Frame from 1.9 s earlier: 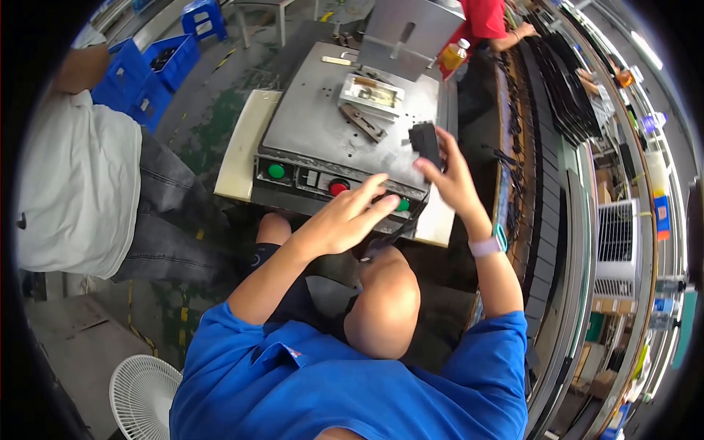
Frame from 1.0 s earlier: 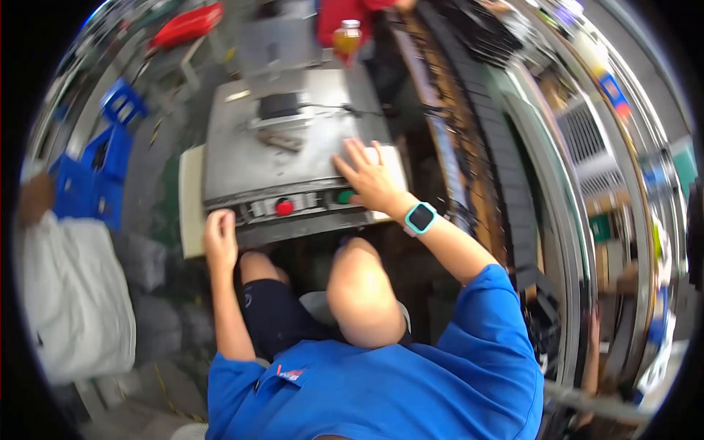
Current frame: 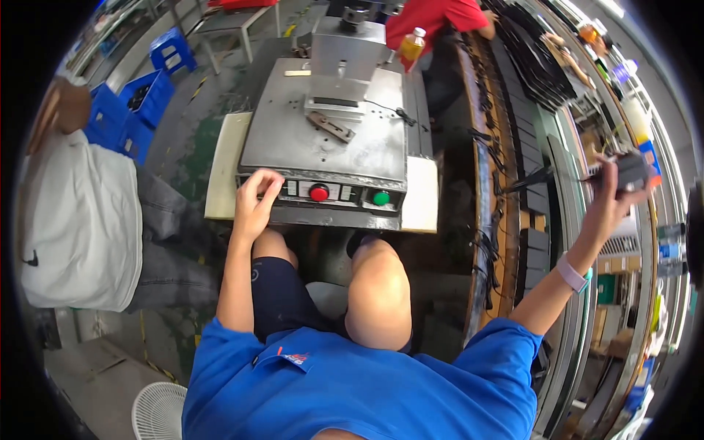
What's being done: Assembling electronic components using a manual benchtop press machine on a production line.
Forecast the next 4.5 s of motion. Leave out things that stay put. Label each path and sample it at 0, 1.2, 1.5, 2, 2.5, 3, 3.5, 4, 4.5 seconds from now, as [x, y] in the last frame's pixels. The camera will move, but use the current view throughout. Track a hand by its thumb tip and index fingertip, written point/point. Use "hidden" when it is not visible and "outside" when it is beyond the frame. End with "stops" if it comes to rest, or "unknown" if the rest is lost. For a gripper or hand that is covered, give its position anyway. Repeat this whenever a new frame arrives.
black power adapter with cable: [336, 102] [257, 199] [265, 188] [382, 216] [419, 235] [423, 236] [420, 239] [396, 205] [586, 166]
black power adapter with cable: [624, 174] [331, 96] [331, 96] [331, 96] [331, 96] [331, 96] hidden hidden hidden
left hand: [276, 182]/[275, 183] [263, 199]/[247, 178] [277, 187]/[260, 167] [386, 217]/[375, 180] [439, 260]/[423, 211] [439, 260]/[425, 214] [441, 266]/[426, 220] [425, 212]/[415, 172] [442, 240]/[440, 218]
right hand: [595, 158]/[626, 159] [368, 172]/[361, 125] [371, 203]/[366, 158] outside outside outside outside [450, 231]/[447, 185] [585, 179]/[594, 177]

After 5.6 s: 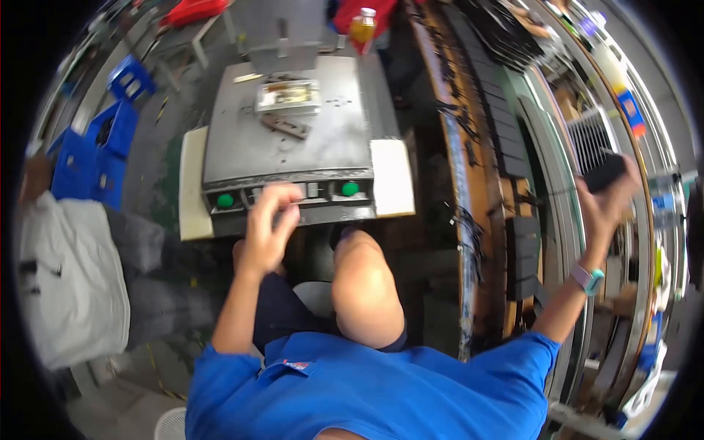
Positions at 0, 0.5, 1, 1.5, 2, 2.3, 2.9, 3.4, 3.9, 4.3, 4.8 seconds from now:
black power adapter with cable: [603, 173] [398, 80] [269, 94] [283, 97] [283, 97] [283, 97] [283, 97] [283, 97] hidden hidden hidden
black power adapter with cable: hidden hidden hidden hidden [549, 148] [617, 129] [387, 99] [312, 85] [283, 91] stops
left hand: [296, 210]/[296, 197] [268, 108]/[246, 75] [252, 238]/[245, 238] [233, 226]/[233, 238] [259, 273]/[259, 287] [275, 277]/[280, 282] [260, 285]/[262, 289] [273, 276]/[268, 278] [253, 212]/[253, 218] [243, 215]/[235, 214] [266, 279]/[248, 259]
right hand: [577, 175]/[613, 155] [397, 99]/[405, 73] [287, 117]/[273, 82] [411, 158]/[440, 122] [524, 149]/[565, 141] [582, 121]/[619, 115] [383, 116]/[396, 92] [318, 95]/[311, 69] [300, 111]/[284, 85] [363, 176]/[357, 128] [488, 147]/[522, 142]

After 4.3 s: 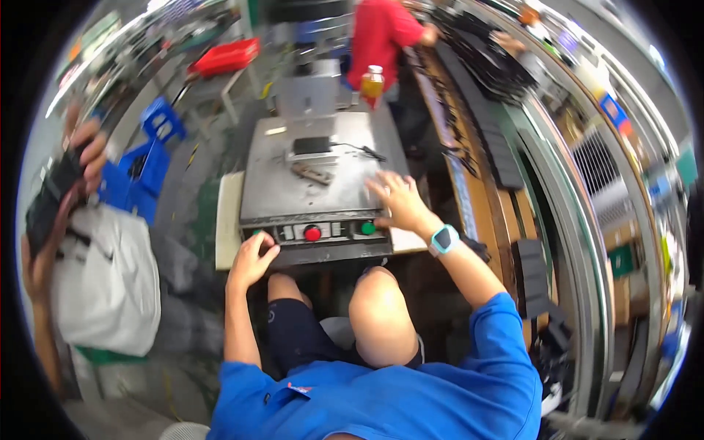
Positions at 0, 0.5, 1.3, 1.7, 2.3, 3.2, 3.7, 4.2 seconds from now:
black power adapter with cable: [311, 145] [311, 145] [311, 145] [312, 149] [256, 248] [471, 229] [414, 255] [405, 262]
black power adapter with cable: hidden [506, 179] [471, 112] [383, 128] [312, 146] stops
left hand: [277, 249]/[269, 248] [293, 314]/[276, 294] [290, 186]/[279, 173] [299, 156]/[284, 126] [268, 246]/[256, 235] [412, 289]/[404, 254] [402, 306]/[392, 297] [394, 309]/[387, 301]
right hand: [383, 218]/[376, 175] [495, 184]/[526, 175] [463, 132]/[473, 104] [380, 142]/[387, 119] [341, 192]/[328, 153] [474, 231]/[451, 221] [418, 257]/[404, 251] [404, 264]/[395, 256]

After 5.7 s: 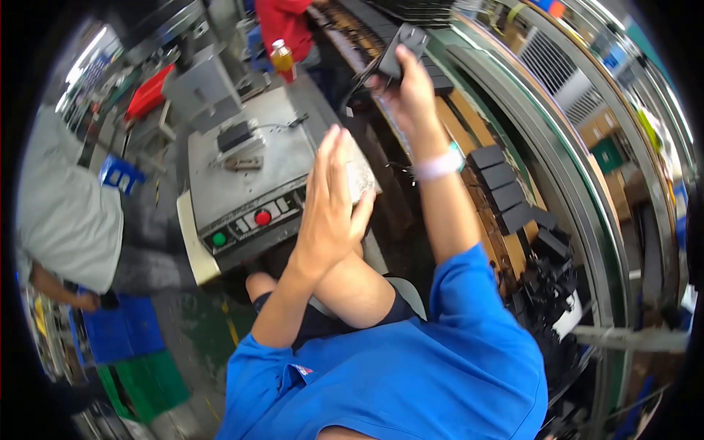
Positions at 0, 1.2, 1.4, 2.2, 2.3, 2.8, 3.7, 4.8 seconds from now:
black power adapter with cable: [234, 136] [234, 136] [231, 137] [223, 250] [223, 246] [399, 60] hidden hidden
black power adapter with cable: hidden [471, 25] [414, 5] [236, 140] [236, 140] [236, 140] [236, 140] [230, 257]
left hand: [364, 192]/[348, 141] [227, 153]/[207, 140] [231, 147]/[214, 125] [239, 252]/[220, 242] [240, 248]/[220, 236] [282, 204]/[287, 170] [279, 220]/[280, 206] [235, 252]/[221, 243]
right hand: [400, 52]/[392, 50] [459, 44]/[475, 12] [402, 21]/[422, 1] [304, 181]/[271, 149] [320, 194]/[286, 158] [402, 84]/[406, 65] [429, 81]/[451, 57] [264, 155]/[238, 134]

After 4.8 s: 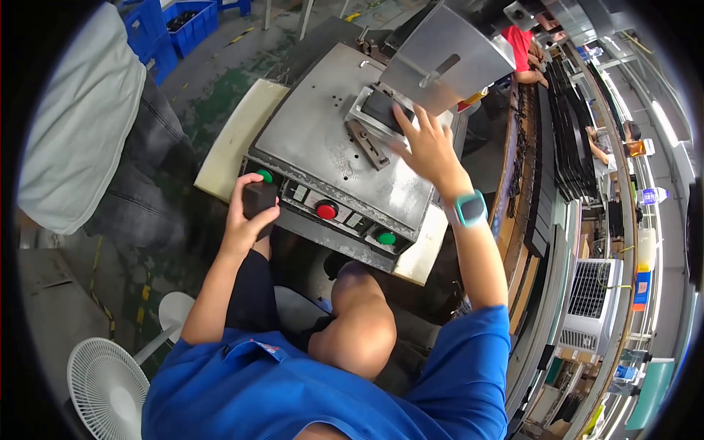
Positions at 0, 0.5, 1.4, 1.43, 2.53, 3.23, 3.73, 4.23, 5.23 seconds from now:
black power adapter with cable: [260, 202] [373, 218] hidden hidden hidden hidden hidden hidden hidden
black power adapter with cable: [384, 109] [388, 117] [388, 117] [388, 117] [266, 209] [375, 215] [549, 340] hidden hidden
black power adapter with cable: hidden hidden hidden hidden [393, 107] [393, 119] [393, 119] [393, 119] [351, 116]
black power adapter with cable: hidden hidden hidden hidden hidden hidden hidden [509, 317] [465, 185]
left hand: [272, 207]/[264, 177] [367, 230]/[372, 181] [323, 263]/[331, 256] [328, 261]/[337, 253] [248, 186]/[272, 168] [362, 221]/[367, 181] [320, 283]/[330, 279] [338, 291]/[347, 285] [330, 113]/[333, 76]
right hand: [390, 154]/[396, 109] [359, 255]/[370, 204] [495, 324]/[515, 333] [493, 323]/[515, 333] [395, 128]/[410, 98] [347, 258]/[365, 198] [546, 333]/[553, 339] [498, 314]/[525, 320] [454, 195]/[458, 185]

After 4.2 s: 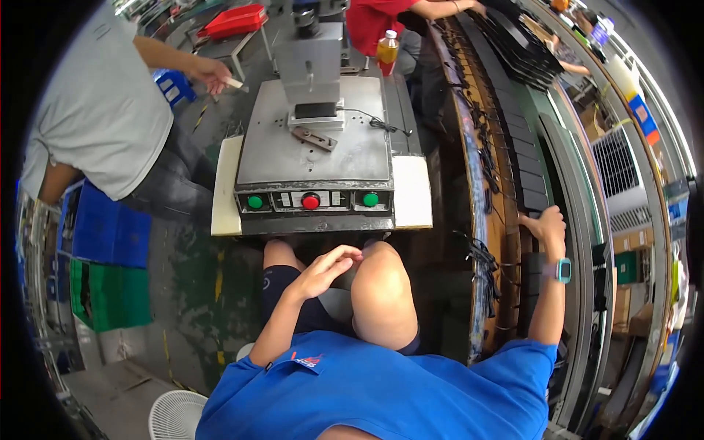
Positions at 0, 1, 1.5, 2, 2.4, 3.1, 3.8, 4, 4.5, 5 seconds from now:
black power adapter with cable: [316, 110] [276, 127] [253, 255] [250, 211] [378, 143] hidden hidden hidden hidden hidden
black power adapter with cable: [536, 217] [405, 121] [312, 106] [312, 110] [312, 110] [312, 110] [312, 110] [318, 104] [261, 235] [261, 211]
black power adapter with cable: hidden hidden hidden hidden hidden hidden [583, 112] [447, 95] [314, 107] [316, 107]
left hand: [349, 261]/[359, 255] [263, 134]/[257, 110] [247, 249]/[253, 234] [270, 214]/[255, 196] [314, 192]/[311, 151] [325, 263]/[331, 256] [305, 117]/[289, 87] [308, 112]/[294, 80] [248, 223]/[252, 209] [274, 213]/[257, 198]
right hand: [523, 219]/[554, 212] [403, 134]/[405, 126] [327, 121]/[313, 91] [366, 206]/[344, 156] [364, 151]/[365, 134] [566, 252]/[587, 254] [579, 111]/[586, 100] [441, 102]/[447, 93] [327, 115]/[311, 94] [333, 146]/[319, 114]

